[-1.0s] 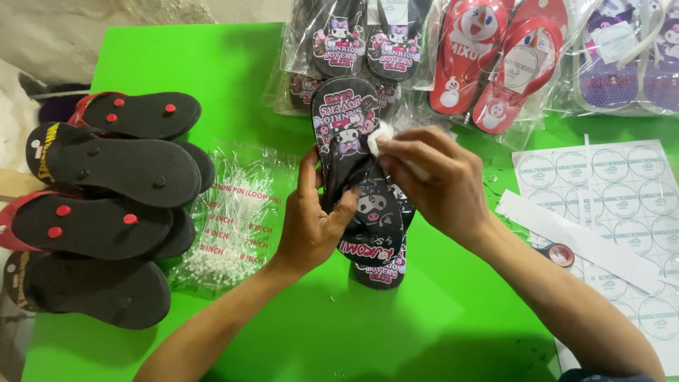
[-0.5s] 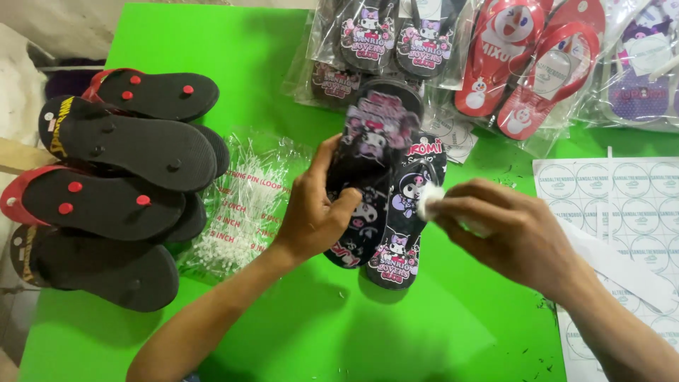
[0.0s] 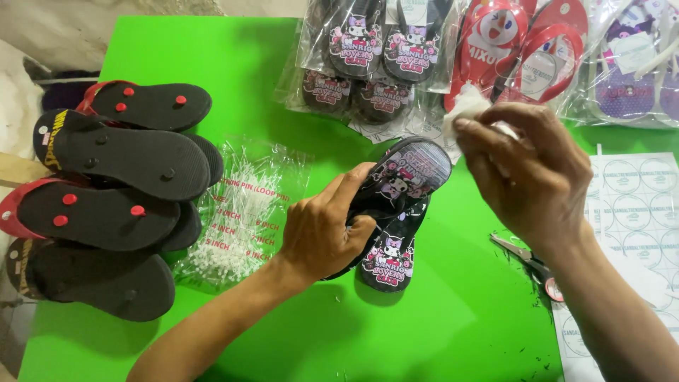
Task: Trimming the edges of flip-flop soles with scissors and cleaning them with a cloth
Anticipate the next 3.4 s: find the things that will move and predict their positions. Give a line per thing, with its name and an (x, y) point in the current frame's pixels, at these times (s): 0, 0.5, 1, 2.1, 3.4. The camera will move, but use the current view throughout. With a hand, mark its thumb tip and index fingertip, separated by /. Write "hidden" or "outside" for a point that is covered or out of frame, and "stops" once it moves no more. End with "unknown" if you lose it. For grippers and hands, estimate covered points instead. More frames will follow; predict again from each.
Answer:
black Kuromi-print flip-flop: (382, 197) (388, 196) (363, 145) (361, 171) (350, 225)
small white cloth: (470, 110) (465, 127) (398, 205) (414, 138) (579, 157)
left hand: (360, 216)/(372, 164) (360, 208)/(376, 156) (341, 153)/(352, 107) (335, 160)/(362, 170) (328, 225)/(342, 231)
right hand: (453, 141)/(456, 131) (468, 147)/(470, 132) (386, 216)/(382, 207) (411, 158)/(411, 140) (581, 165)/(581, 154)

